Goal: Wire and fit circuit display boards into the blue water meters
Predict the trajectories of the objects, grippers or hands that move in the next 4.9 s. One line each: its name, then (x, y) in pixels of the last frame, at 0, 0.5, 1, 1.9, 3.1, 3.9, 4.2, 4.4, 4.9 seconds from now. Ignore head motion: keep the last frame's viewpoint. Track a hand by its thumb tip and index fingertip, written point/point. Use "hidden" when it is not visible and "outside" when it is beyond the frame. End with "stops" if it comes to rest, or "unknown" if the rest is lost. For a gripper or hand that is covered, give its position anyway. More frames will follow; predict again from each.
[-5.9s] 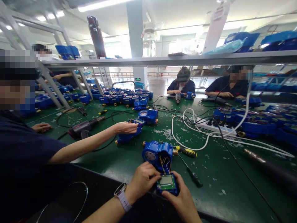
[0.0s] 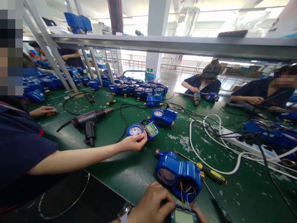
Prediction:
circuit display board in blue holder: (184, 217) outside outside outside (183, 220) (183, 222) (183, 222) stops
left hand: (173, 205)/(172, 209) (170, 193)/(169, 202) (175, 204)/(173, 207) (176, 209)/(171, 208) (170, 213)/(169, 208) (172, 207)/(169, 209) (171, 208)/(169, 210) (171, 208)/(171, 209) (171, 207)/(170, 208)

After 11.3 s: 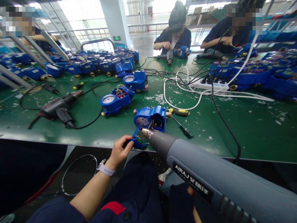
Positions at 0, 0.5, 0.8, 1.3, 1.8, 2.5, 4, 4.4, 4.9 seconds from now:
dark green handled screwdriver: (184, 129) (184, 129) (184, 129) (184, 129) (184, 129) hidden (149, 138) (151, 139) (152, 138)
gray heat gun: (218, 180) (220, 180) (228, 175) outside (257, 129) (244, 123) stops
left hand: (132, 142)/(133, 140) (132, 141)/(133, 140) (132, 141)/(133, 140) (141, 141)/(137, 137) (138, 140)/(138, 138) (140, 139)/(142, 139) (142, 140)/(141, 140) (140, 139)/(141, 141) (138, 138)/(139, 141)
right hand: (144, 132)/(144, 129) (150, 143)/(151, 136) (204, 171)/(198, 157) outside/(280, 165) (250, 139)/(253, 143) unknown

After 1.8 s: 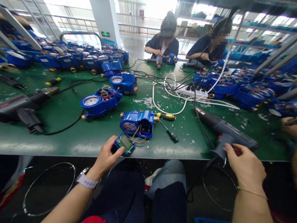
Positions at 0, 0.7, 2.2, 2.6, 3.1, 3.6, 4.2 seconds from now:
dark green handled screwdriver: (170, 134) hidden (135, 145) (138, 145) (138, 145) (136, 148) (134, 146)
gray heat gun: (228, 133) (219, 128) stops

